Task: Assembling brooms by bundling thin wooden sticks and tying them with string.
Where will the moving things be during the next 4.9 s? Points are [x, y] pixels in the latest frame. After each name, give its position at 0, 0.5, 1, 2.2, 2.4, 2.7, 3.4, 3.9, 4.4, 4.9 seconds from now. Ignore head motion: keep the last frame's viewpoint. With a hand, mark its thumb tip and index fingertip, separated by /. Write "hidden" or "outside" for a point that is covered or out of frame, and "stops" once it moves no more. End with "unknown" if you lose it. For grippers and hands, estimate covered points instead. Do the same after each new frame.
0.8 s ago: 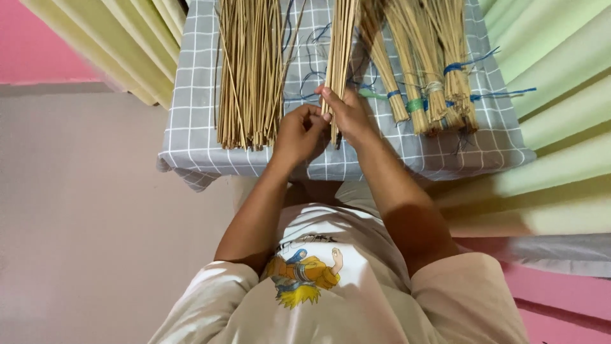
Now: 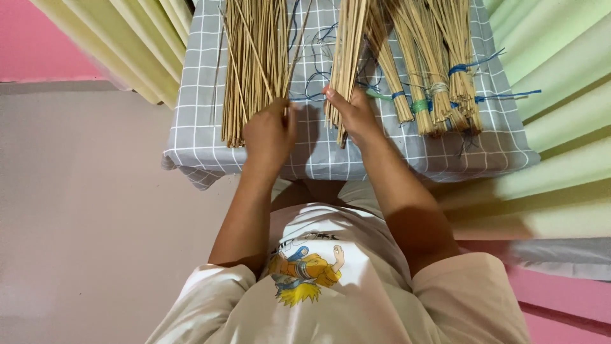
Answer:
untied bunch of thin wooden sticks: [347, 61] [343, 61] [360, 61] [353, 57] [353, 57] [353, 61] [362, 60] [349, 61] [340, 61] [357, 59]
left hand: [295, 110]/[291, 109] [316, 122]/[316, 113] [268, 81]/[243, 86] [267, 80]/[256, 48] [268, 66]/[252, 41] [340, 118]/[335, 104] [277, 114]/[278, 108] [262, 107]/[258, 103] [313, 117]/[315, 117] [256, 117]/[254, 119]
right hand: [329, 89]/[325, 94] [322, 90]/[320, 110] [339, 84]/[333, 91] [332, 86]/[327, 93] [333, 87]/[328, 88] [330, 84]/[323, 96] [342, 83]/[334, 85] [333, 89]/[326, 94] [327, 92]/[320, 92] [337, 86]/[331, 90]

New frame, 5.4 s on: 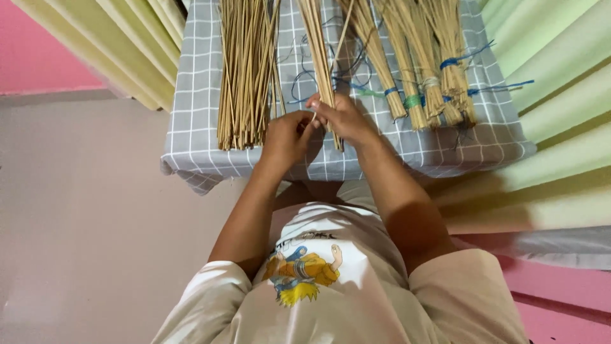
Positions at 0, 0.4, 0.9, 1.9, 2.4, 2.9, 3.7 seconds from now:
untied bunch of thin wooden sticks: [320, 61] [352, 56] [346, 56] [354, 57] [356, 57] [334, 59] [349, 59]
left hand: [312, 126]/[316, 120] [259, 114]/[260, 118] [333, 131]/[331, 122] [263, 111]/[268, 112] [252, 119]/[248, 130] [300, 121]/[302, 120] [322, 127]/[321, 119]
right hand: [313, 101]/[311, 104] [333, 81]/[330, 76] [332, 79]/[324, 96] [333, 80]/[326, 98] [334, 82]/[326, 93] [322, 90]/[316, 105] [320, 90]/[319, 94]

